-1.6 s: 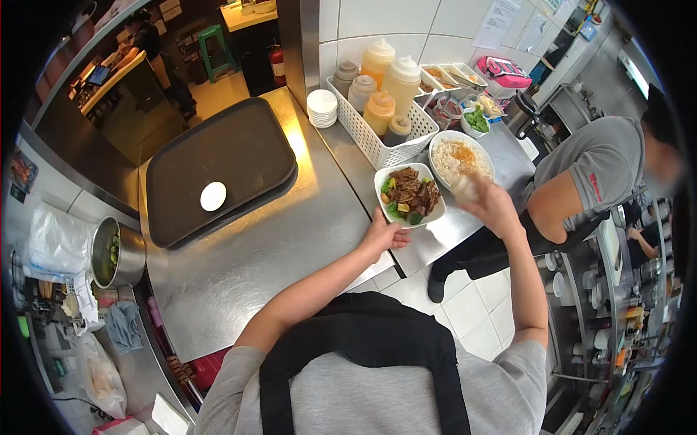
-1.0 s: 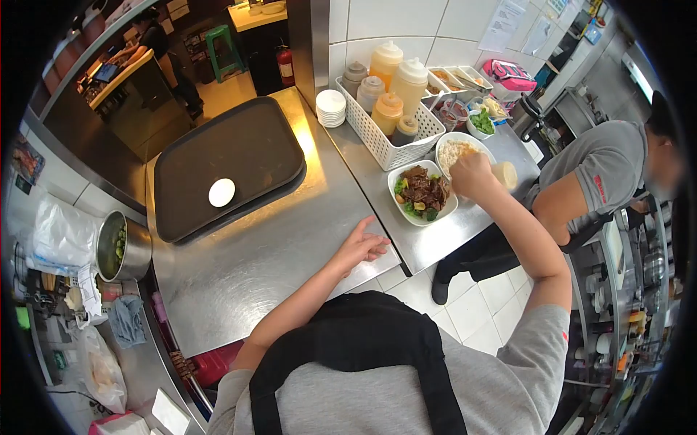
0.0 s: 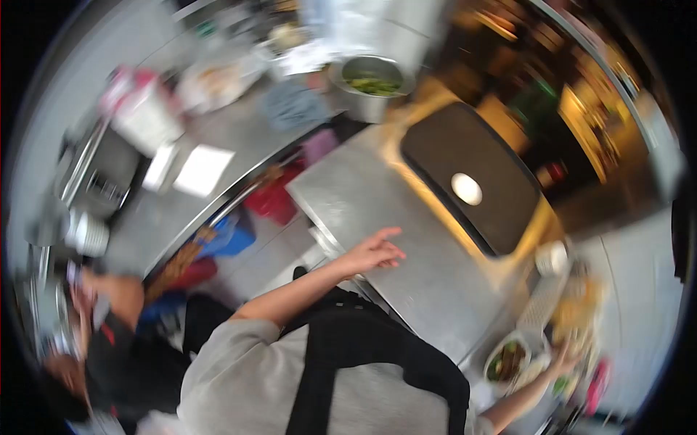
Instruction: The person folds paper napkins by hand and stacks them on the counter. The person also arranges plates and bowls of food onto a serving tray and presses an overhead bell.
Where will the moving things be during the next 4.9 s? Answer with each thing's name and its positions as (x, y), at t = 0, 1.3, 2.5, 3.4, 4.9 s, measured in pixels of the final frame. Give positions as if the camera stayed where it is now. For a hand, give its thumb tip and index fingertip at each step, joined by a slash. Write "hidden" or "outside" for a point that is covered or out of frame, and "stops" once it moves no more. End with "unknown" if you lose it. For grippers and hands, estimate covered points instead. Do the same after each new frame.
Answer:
pile of unfolded white napkins: (204, 171) (193, 171) (171, 186) (188, 190) (188, 190)
left hand: (395, 250)/(400, 229) (213, 188)/(204, 172) (161, 201)/(156, 198) (177, 201)/(179, 204) (182, 181)/(171, 173)
right hand: (568, 344)/(579, 344) (274, 108)/(275, 102) (173, 177)/(169, 179) (191, 169)/(179, 170) (177, 170)/(175, 165)

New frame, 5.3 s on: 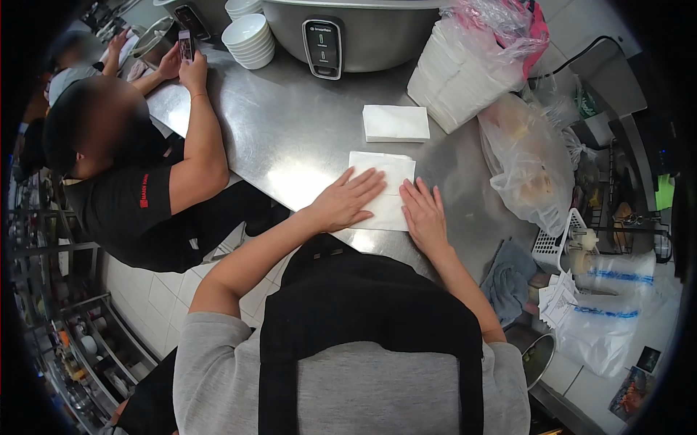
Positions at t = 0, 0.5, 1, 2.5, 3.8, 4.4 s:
white paper napkin: (382, 175) (367, 187) (402, 116) stops
left hand: (371, 211)/(385, 180) (351, 178)/(345, 159) (379, 112)/(360, 84) (380, 147)/(388, 98) (392, 137)/(390, 106) (358, 223)/(360, 205)
right hand: (403, 207)/(404, 185) (403, 190)/(403, 175) (426, 118)/(432, 106) (416, 143)/(400, 92) (401, 119)/(405, 97) (391, 228)/(388, 213)

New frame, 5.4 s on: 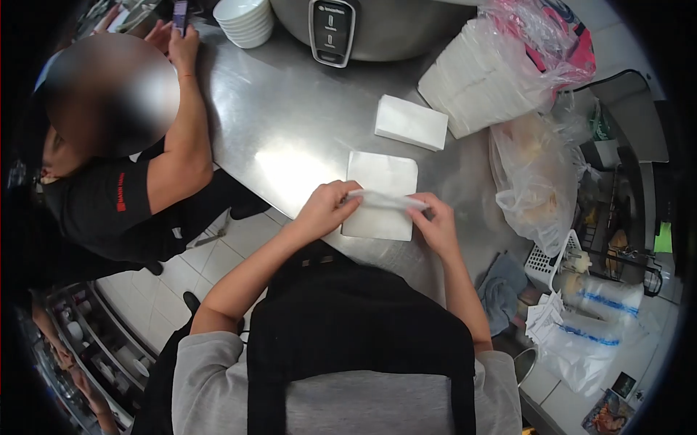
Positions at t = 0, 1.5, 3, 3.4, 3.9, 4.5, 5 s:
white paper napkin: (383, 189) (383, 178) (422, 146) (417, 119) stops
left hand: (362, 199)/(363, 189) (387, 184)/(396, 151) (398, 141)/(381, 99) (391, 110)/(374, 78) (394, 107)/(378, 87) (410, 125)/(412, 96) (405, 143)/(416, 91)
right hand: (406, 210)/(408, 193) (409, 169)/(417, 174) (447, 148)/(455, 130) (440, 126)/(452, 114) (445, 124)/(449, 118) (414, 120)/(419, 101) (419, 145)/(429, 94)

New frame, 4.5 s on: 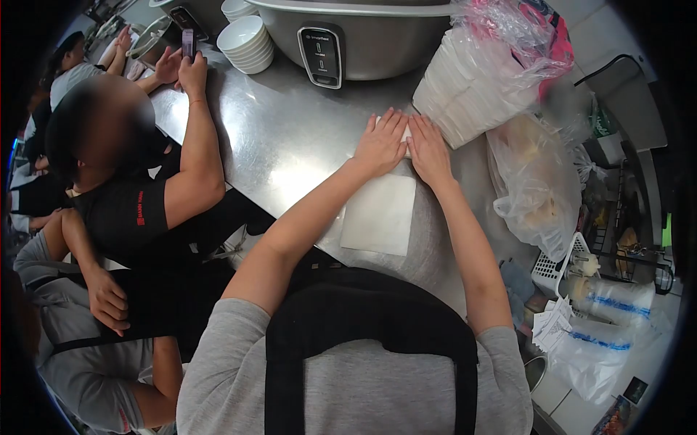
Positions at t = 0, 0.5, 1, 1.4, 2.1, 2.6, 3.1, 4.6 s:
white paper napkin: (379, 214) (379, 214) (379, 214) (379, 214) (380, 215) (379, 215) (379, 214) (383, 199)
left hand: (405, 139)/(405, 111) (400, 158)/(408, 106) (391, 165)/(403, 111) (361, 242)/(372, 224) (359, 245)/(359, 240) (360, 243)/(364, 235) (368, 236)/(366, 234) (360, 199)/(354, 160)
right hand: (408, 134)/(412, 115) (414, 158)/(420, 108) (418, 164)/(420, 111) (391, 252)/(392, 239) (399, 262)/(400, 241) (410, 255)/(412, 240) (416, 254)/(416, 239) (412, 192)/(420, 198)

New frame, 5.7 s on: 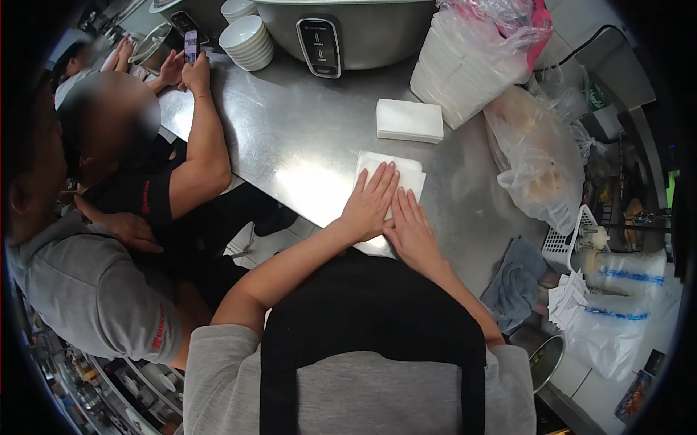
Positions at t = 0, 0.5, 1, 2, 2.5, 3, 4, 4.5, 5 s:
white paper napkin: (392, 179) (391, 182) (401, 159) (410, 116) stops
left hand: (401, 218)/(398, 171) (355, 196)/(354, 172) (385, 148)/(371, 113) (386, 99)/(367, 84) (402, 110)/(395, 80) (406, 121)/(400, 95) (357, 218)/(364, 204) (361, 226)/(358, 211) (360, 204)/(358, 199)
right hand: (397, 219)/(400, 192) (412, 203)/(409, 190) (433, 158)/(439, 142) (434, 118)/(441, 108) (424, 108)/(425, 94) (407, 111)/(407, 96) (397, 236)/(399, 221) (406, 221)/(407, 219) (417, 212)/(411, 202)

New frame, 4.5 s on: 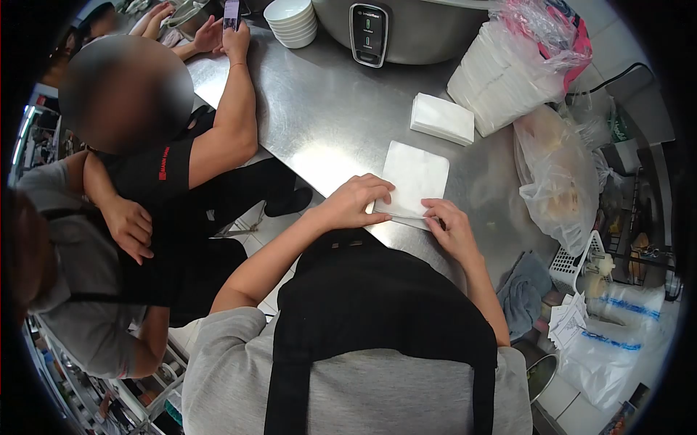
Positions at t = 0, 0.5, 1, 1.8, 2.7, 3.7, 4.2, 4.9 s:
white paper napkin: (413, 182) (414, 180) (414, 177) (417, 172) (416, 171) (390, 176) (453, 119) (446, 116)
left hand: (385, 215)/(385, 200) (388, 193)/(386, 188) (386, 195)/(396, 182) (392, 175)/(386, 139) (420, 176)/(421, 148) (386, 173)/(392, 168) (427, 113)/(420, 103) (423, 108)/(414, 87)
right hand: (430, 216)/(430, 215) (442, 209)/(437, 199) (437, 203)/(434, 191) (438, 171)/(443, 175) (441, 161)/(447, 168) (422, 198)/(416, 186) (468, 130)/(479, 120) (472, 133)/(479, 123)

